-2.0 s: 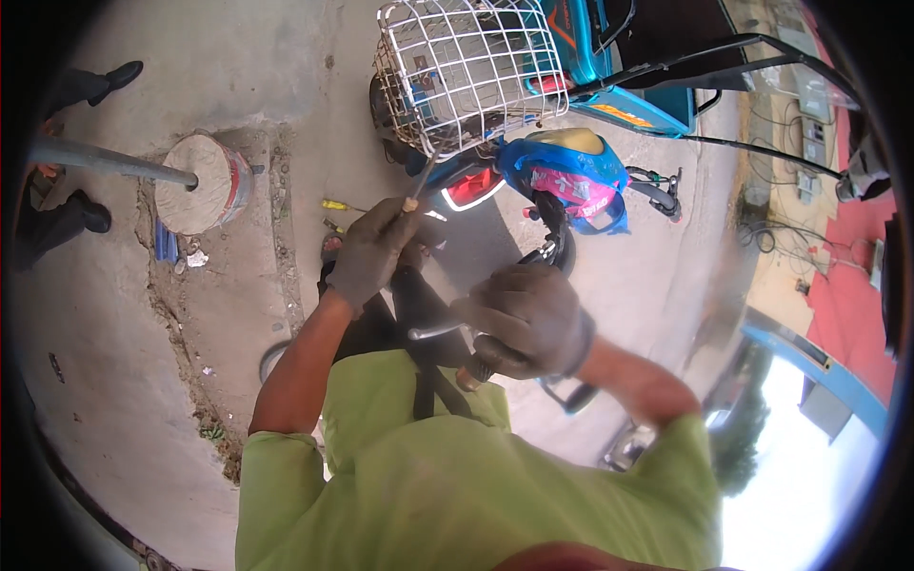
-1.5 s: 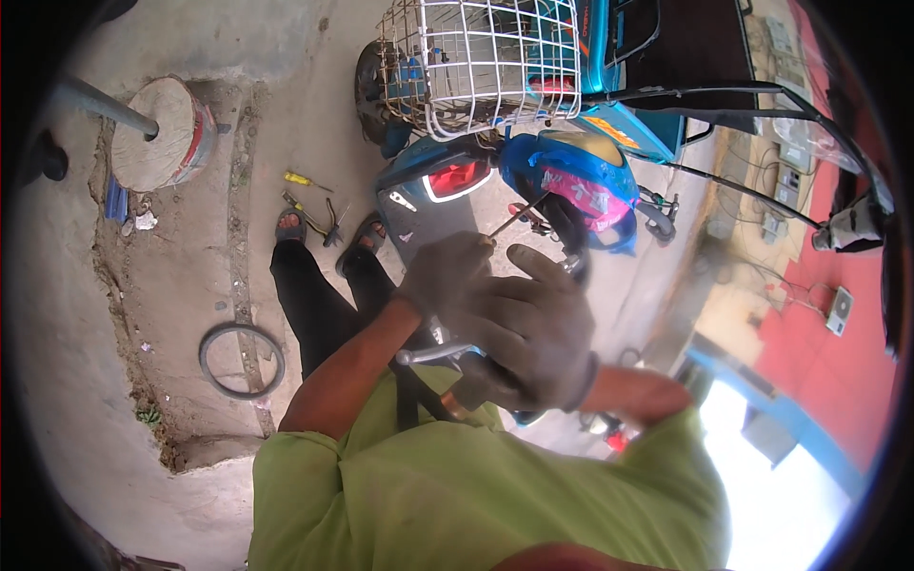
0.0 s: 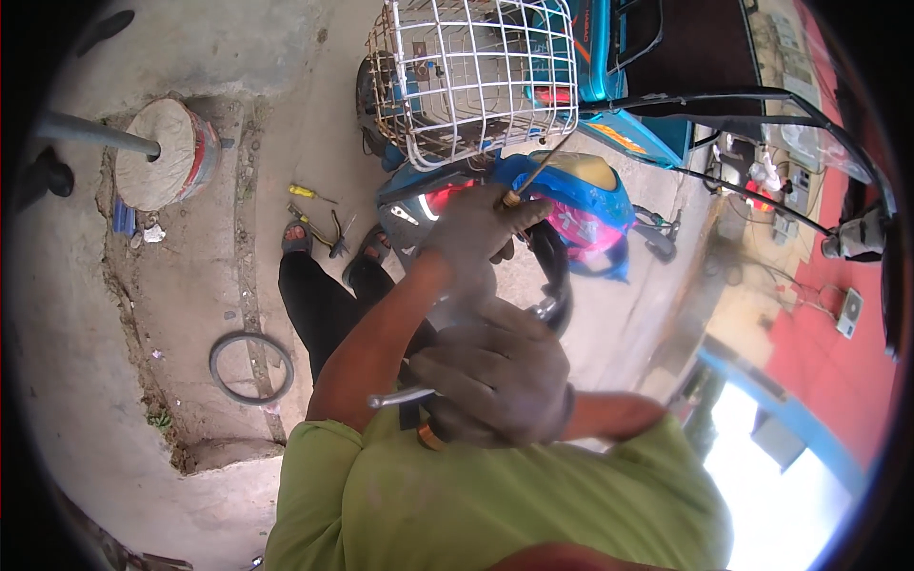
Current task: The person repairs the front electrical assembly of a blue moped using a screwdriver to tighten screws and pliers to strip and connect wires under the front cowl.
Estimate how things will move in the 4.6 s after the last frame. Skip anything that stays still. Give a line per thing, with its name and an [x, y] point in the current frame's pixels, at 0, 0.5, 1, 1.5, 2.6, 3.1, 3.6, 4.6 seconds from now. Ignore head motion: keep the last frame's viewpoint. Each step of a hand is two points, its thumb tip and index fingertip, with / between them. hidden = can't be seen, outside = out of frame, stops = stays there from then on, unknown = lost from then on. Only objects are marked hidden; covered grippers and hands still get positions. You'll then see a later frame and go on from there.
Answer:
yellow-handled screwdriver: [514, 196] [659, 196] [458, 180] [508, 213] [485, 169] [511, 176] [496, 186] [556, 281]
blue moped with white wire basket: [493, 186] [529, 185] [529, 195] [509, 191] [537, 209] [548, 226] [607, 282] [547, 224]
left hand: [544, 200]/[520, 206] [645, 212]/[628, 213] [460, 185]/[464, 204] [512, 230]/[493, 242] [513, 174]/[500, 171] [511, 169]/[505, 158] [486, 47]/[581, 137] [493, 299]/[522, 225]
right hand: [444, 393]/[427, 359] [443, 397]/[428, 358] [438, 395]/[428, 357] [443, 388]/[430, 354] [447, 387]/[438, 354] [432, 385]/[422, 350] [486, 402]/[501, 362] [563, 297]/[546, 282]

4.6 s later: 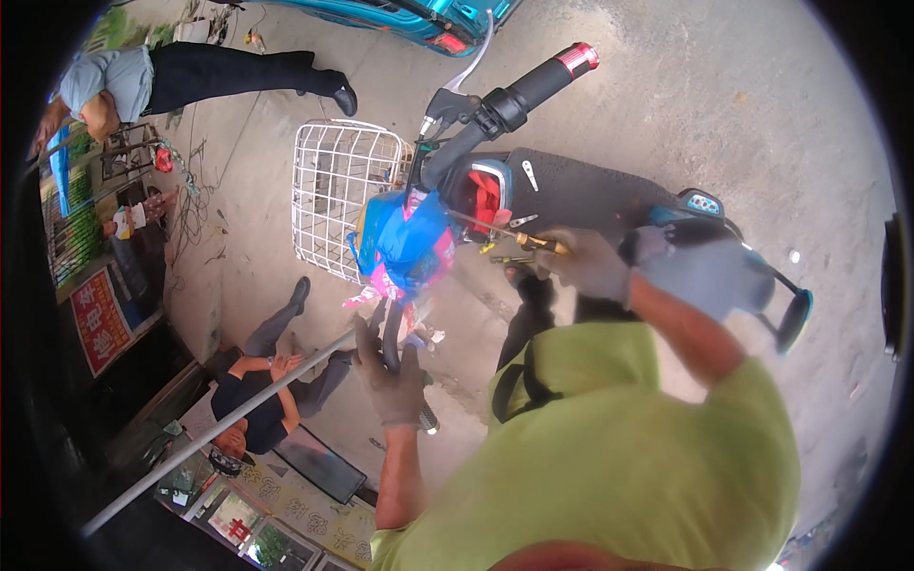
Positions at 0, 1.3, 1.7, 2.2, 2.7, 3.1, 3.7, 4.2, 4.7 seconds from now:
yellow-handled screwdriver: [528, 241] [518, 231] [502, 227] [470, 229] [465, 236] [445, 224] [436, 206] [459, 195] [465, 194]
blue moped with white wire basket: [478, 207] [458, 205] [457, 199] [452, 205] [447, 208] [443, 214] [435, 217] [440, 221] [443, 225]
left hand: [408, 347]/[367, 319] [405, 350]/[379, 320] [409, 349]/[382, 317] stops
right hand: [538, 256]/[532, 244] [537, 235]/[537, 259] [514, 231]/[533, 261] [473, 232]/[492, 280] [473, 242]/[473, 280] [456, 218]/[456, 264] [437, 207]/[451, 243] [458, 205]/[472, 207] [460, 207]/[457, 195]

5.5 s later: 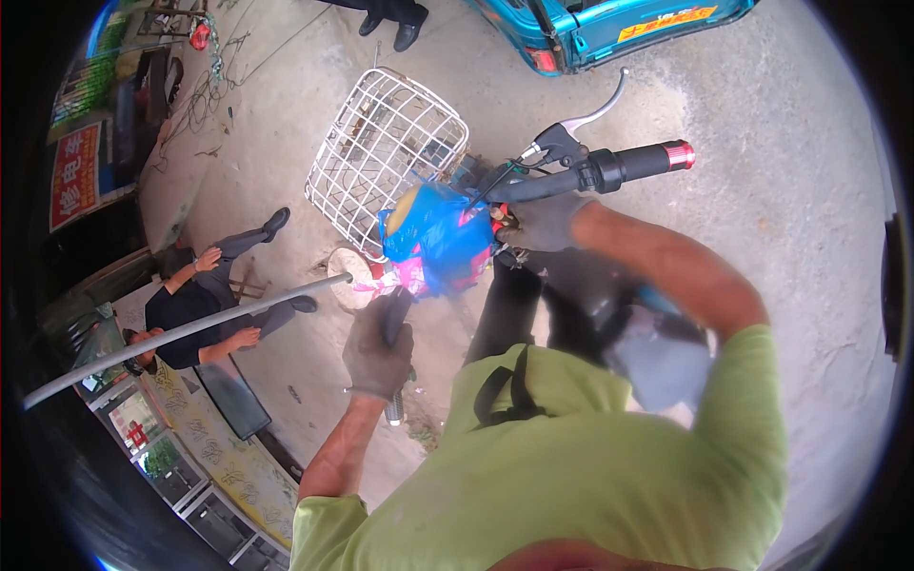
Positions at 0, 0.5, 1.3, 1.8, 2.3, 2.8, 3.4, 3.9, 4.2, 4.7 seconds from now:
yellow-handled screwdriver: [504, 217] hidden hidden [529, 254] [509, 262] [508, 262] [502, 273] [500, 277] [509, 268] [514, 271]
blue moped with white wire basket: [478, 236] [484, 233] [482, 231] [472, 238] [461, 239] [462, 241] [461, 243] [470, 243] [473, 245] [470, 251]
left hand: [403, 328]/[390, 298] [408, 334]/[391, 301] [407, 333]/[400, 304] [408, 324]/[408, 291] [407, 319]/[413, 287] [418, 325]/[400, 302] stops
right hand: [499, 233]/[513, 219] [504, 243]/[519, 231] [490, 228]/[484, 210] [499, 240]/[492, 248] [494, 225]/[475, 231] [495, 223]/[477, 242] [487, 223]/[476, 241] [499, 224]/[485, 233] [499, 214]/[478, 233] [491, 227]/[472, 235]

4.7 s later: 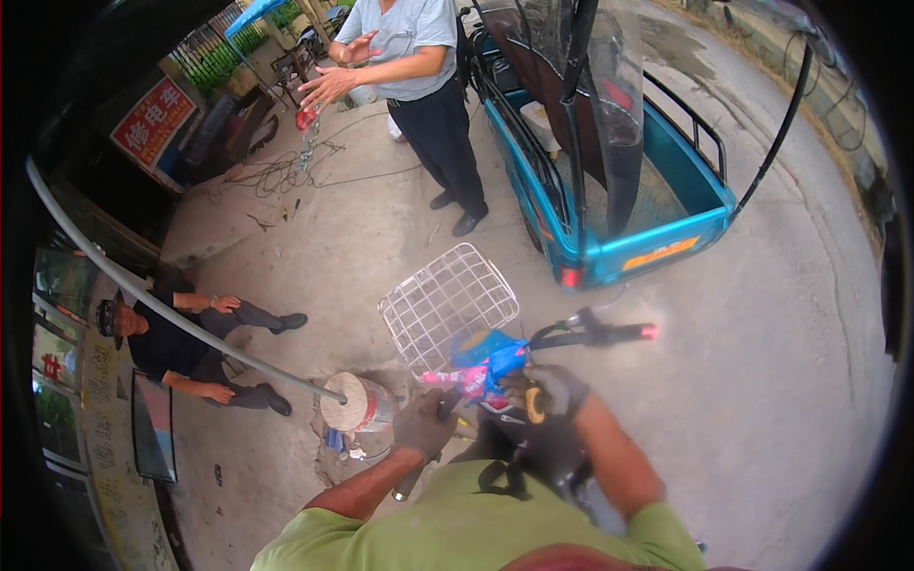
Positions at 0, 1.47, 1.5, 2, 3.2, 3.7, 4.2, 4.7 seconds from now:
yellow-handled screwdriver: [531, 400] [543, 400] [542, 401] [526, 409] [623, 336] stops
blue moped with white wire basket: [507, 378] [506, 376] [506, 377] [508, 379] [523, 396] [521, 391] [517, 393] [533, 389]
left hand: [454, 416]/[443, 398] [452, 418]/[439, 392] [452, 417]/[439, 391] [444, 416]/[435, 389] [505, 343]/[502, 328] [527, 341]/[526, 334] stops
right hand: [526, 366]/[509, 371] [528, 357]/[519, 366] [527, 357]/[518, 366] [540, 370]/[532, 382] [605, 324]/[607, 319] stops

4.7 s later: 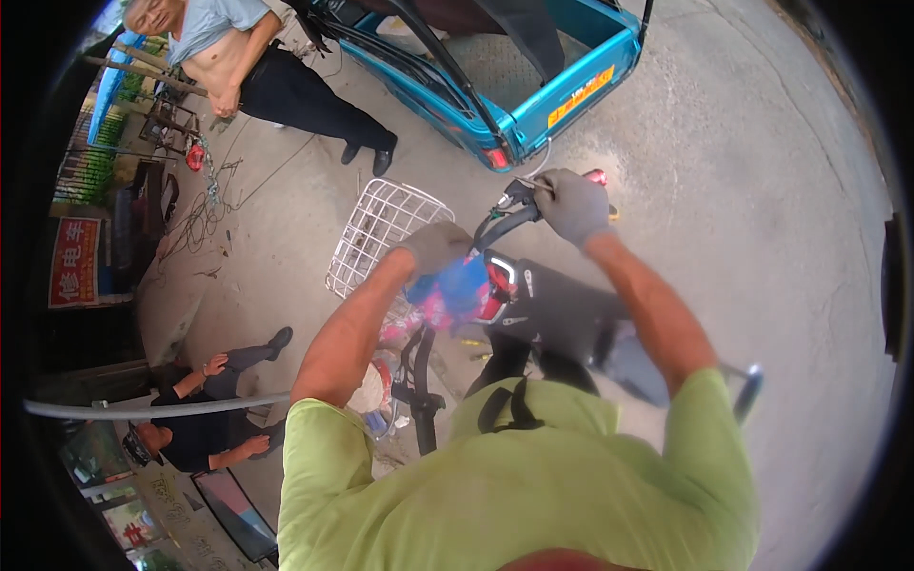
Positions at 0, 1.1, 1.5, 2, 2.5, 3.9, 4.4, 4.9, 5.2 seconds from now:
yellow-handled screwdriver: [568, 196] [566, 199] [566, 199] [561, 198] [562, 199] [530, 291] [515, 300] [522, 291] [514, 288]
blue moped with white wire basket: [500, 290] [506, 288] [507, 286] [504, 279] [501, 281] [512, 263] stops
left hand: [461, 248]/[462, 244] [454, 250]/[450, 248] [451, 243]/[448, 241] [450, 243]/[446, 238] [454, 252]/[454, 246] [448, 261]/[446, 246] [448, 262]/[448, 249] [446, 264]/[448, 248] [441, 263]/[442, 250]
right hand: [540, 188]/[542, 187] [533, 189]/[538, 191] [534, 189]/[540, 193] [533, 191]/[538, 195] [535, 191]/[538, 193] [499, 275]/[503, 291] [492, 281]/[497, 294] [495, 276]/[500, 292] [480, 267]/[484, 284]

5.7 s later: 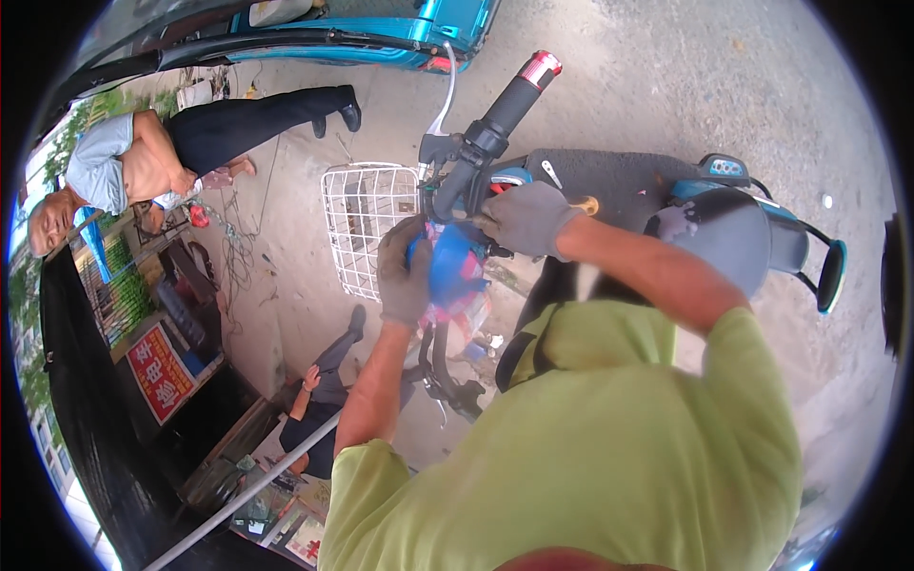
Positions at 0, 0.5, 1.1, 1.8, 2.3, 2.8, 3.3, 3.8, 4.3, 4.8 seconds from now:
yellow-handled screwdriver: [540, 210] [546, 199] [536, 298] [527, 274] [507, 276] [501, 274] [501, 296] [491, 268] [523, 239] [535, 262]
blue moped with white wire basket: [493, 190] [466, 208] [512, 211] [513, 214] [513, 211] [511, 211] [509, 213] [506, 211] [498, 208] [506, 209]
right hand: [483, 221]/[502, 226] [485, 224]/[495, 220] [548, 319]/[530, 302] [540, 296]/[529, 267] [512, 291]/[506, 265] [505, 295]/[498, 273] [502, 316]/[489, 318] [493, 282]/[491, 285] [533, 253]/[531, 256] [546, 272]/[537, 259]

